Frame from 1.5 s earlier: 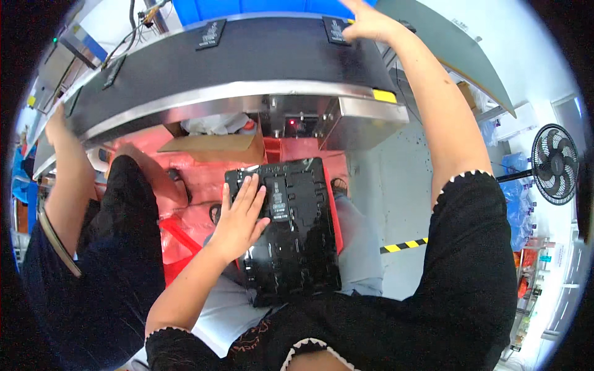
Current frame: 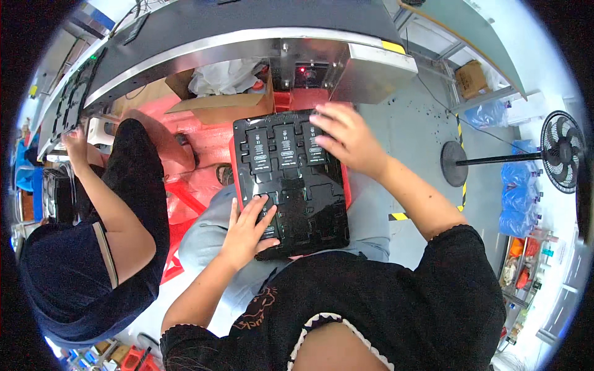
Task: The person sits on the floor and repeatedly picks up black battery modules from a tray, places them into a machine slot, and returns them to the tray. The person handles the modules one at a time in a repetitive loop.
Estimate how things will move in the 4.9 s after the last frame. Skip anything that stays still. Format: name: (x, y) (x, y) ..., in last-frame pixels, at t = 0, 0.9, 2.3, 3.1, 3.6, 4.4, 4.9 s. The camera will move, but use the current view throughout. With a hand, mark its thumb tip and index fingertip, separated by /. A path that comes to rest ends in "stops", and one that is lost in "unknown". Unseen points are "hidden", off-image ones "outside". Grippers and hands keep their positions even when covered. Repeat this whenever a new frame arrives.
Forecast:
black battery module: hidden hidden hidden (323, 207) (318, 194) hidden hidden
black plastic tray: (76, 93) (76, 93) (76, 93) (178, 72) (220, 162) (285, 198) (288, 178)
left hand: (276, 244)/(274, 208) (281, 248)/(277, 208) (245, 148)/(220, 124) (161, 69)/(180, 65) (143, 224)/(153, 203) (231, 213)/(228, 202) (244, 196)/(242, 181)
right hand: (320, 141)/(313, 119) outside outside (317, 227)/(313, 187) (321, 218)/(319, 194) (325, 196)/(332, 180) (330, 183)/(335, 175)

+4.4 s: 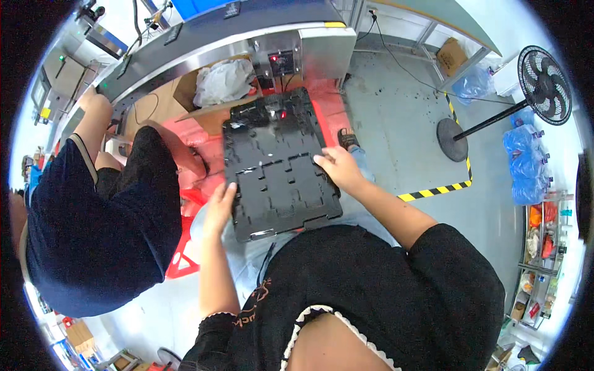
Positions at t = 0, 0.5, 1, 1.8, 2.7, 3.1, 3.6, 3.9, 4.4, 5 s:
black plastic tray: (278, 165) (282, 155) stops
black battery module: (232, 9) (232, 9) (232, 9) (349, 10) (272, 119) stops
black battery module: (173, 35) (173, 35) (173, 35) (264, 3) (250, 133) (250, 130) stops
black battery module: (123, 67) (123, 67) (123, 67) (123, 67) (123, 67) (320, 4) (318, 42) (294, 121) (298, 119) (294, 112)
black battery module: hidden (114, 75) (114, 75) (114, 75) (114, 75) (114, 75) (258, 11) (268, 14) (264, 187) (261, 174)
left hand: (234, 186)/(232, 182) (246, 176)/(245, 166) (223, 92)/(218, 71) (283, 6)/outside (264, 152)/(254, 123) (270, 130)/(255, 86) (263, 13)/outside (277, 16)/outside (269, 205)/(265, 166) (259, 168)/(255, 141)
right hand: (314, 160)/(320, 148) (319, 152)/(326, 150) (322, 3)/outside (362, 7)/(357, 4) (293, 67)/(282, 57) outside (330, 29)/(326, 27) (295, 111)/(291, 100) (301, 129)/(294, 114) outside

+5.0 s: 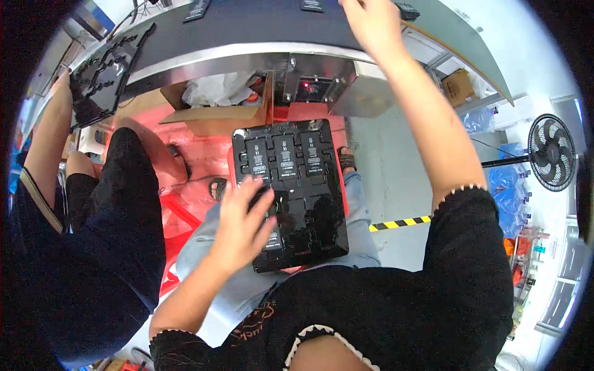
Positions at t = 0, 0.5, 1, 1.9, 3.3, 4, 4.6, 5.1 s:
black battery module: (312, 5) (344, 8) (317, 208) (319, 210) hidden hidden hidden hidden
black battery module: (197, 10) outside (263, 72) (299, 229) hidden hidden hidden hidden
black plastic tray: (104, 74) (104, 74) (104, 74) (104, 74) (289, 195) stops
black battery module: hidden hidden hidden hidden (253, 0) (253, 0) (368, 9) (289, 165)
black battery module: hidden hidden hidden hidden (130, 36) (130, 36) (229, 8) (249, 41)
left hand: (267, 221)/(267, 191) (241, 17)/outside unknown
right hand: outside (334, 1)/(339, 6) (325, 209)/(334, 216) (332, 234)/(323, 217) (317, 194)/(323, 171) (393, 100)/(406, 81) (358, 2)/(361, 9) (295, 164)/(296, 164)

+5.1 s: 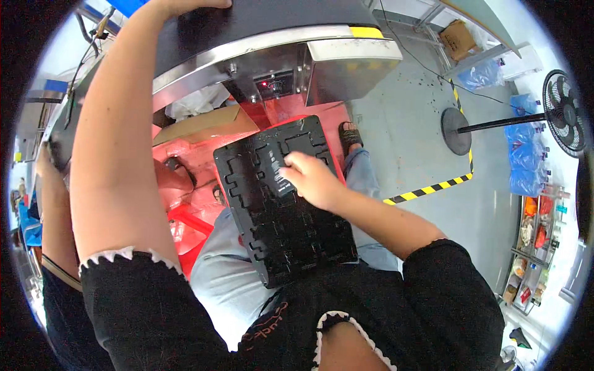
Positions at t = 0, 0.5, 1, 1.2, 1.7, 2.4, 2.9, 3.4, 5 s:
black battery module: (193, 54) (242, 125) (247, 178) (247, 176) (245, 182) stops
black battery module: (45, 162) (45, 162) (45, 162) (45, 162) (155, 156) (307, 165) (303, 160) stops
black battery module: hidden (85, 89) (85, 89) (85, 89) hidden hidden (269, 71) (273, 249) (270, 251)
left hand: (226, 7)/outside (251, 160)/(240, 81) (261, 199)/(244, 167) (260, 199)/(246, 168) (166, 58)/(159, 28) (234, 6)/outside (282, 100)/(251, 36) (290, 267)/(278, 237) (244, 43)/outside
right hand: (280, 171)/(282, 169) (296, 172)/(295, 160) (316, 83)/(312, 74) outside outside (308, 168)/(322, 171) (310, 189)/(302, 170) (316, 145)/(306, 130) (321, 234)/(332, 229)

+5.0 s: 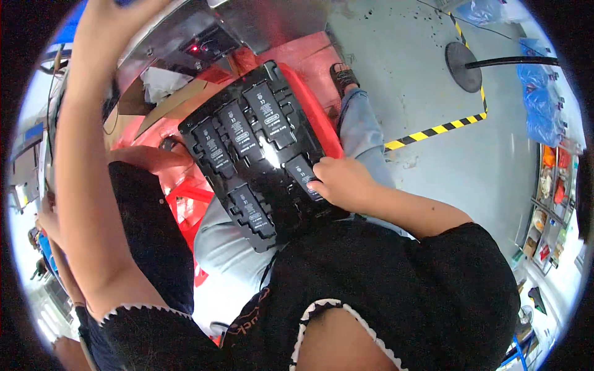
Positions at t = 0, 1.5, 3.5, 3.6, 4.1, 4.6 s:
black battery module: (305, 179) (302, 217) hidden hidden hidden hidden
black plastic tray: hidden (175, 77) (273, 151) stops
black battery module: hidden hidden (70, 57) (70, 57) outside (199, 148)
left hand: (155, 18)/outside (206, 201)/(205, 174) (212, 207)/(198, 200) (209, 221)/(196, 218) (210, 215)/(204, 215) (208, 213)/(203, 213)
right hand: (308, 187)/(322, 179) (241, 185)/(221, 157) (148, 29)/(112, 21) unknown

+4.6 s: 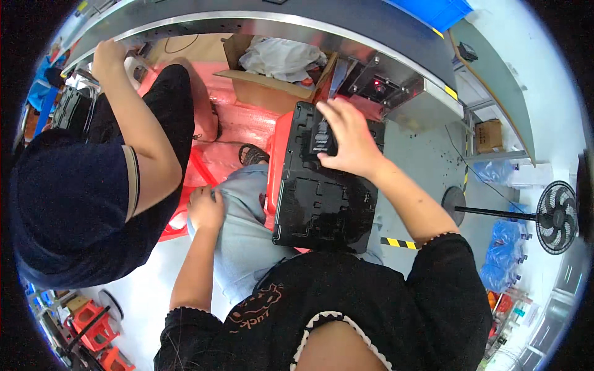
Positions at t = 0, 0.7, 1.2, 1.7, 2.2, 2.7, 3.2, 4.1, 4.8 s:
black battery module: hidden (349, 12) (397, 29) (341, 144) stops
black battery module: hidden hidden outside outside outside (378, 10) (387, 94) (363, 151) (370, 145)
left hand: (217, 191)/(208, 188) (216, 193)/(209, 192) (216, 193)/(209, 193) (217, 192)/(210, 192) (275, 184)/(271, 165) (334, 169)/(344, 146) (331, 168)/(338, 144) (358, 172)/(369, 150) (349, 64)/(373, 39)
right hand: (322, 155)/(320, 105) (317, 131)/(319, 116) (388, 35)/(395, 15) (342, 167)/(335, 128) (385, 27)/(393, 3) (380, 20)/(376, 1) (389, 120)/(391, 67) (406, 58)/(409, 41) (384, 22)/(382, 3)

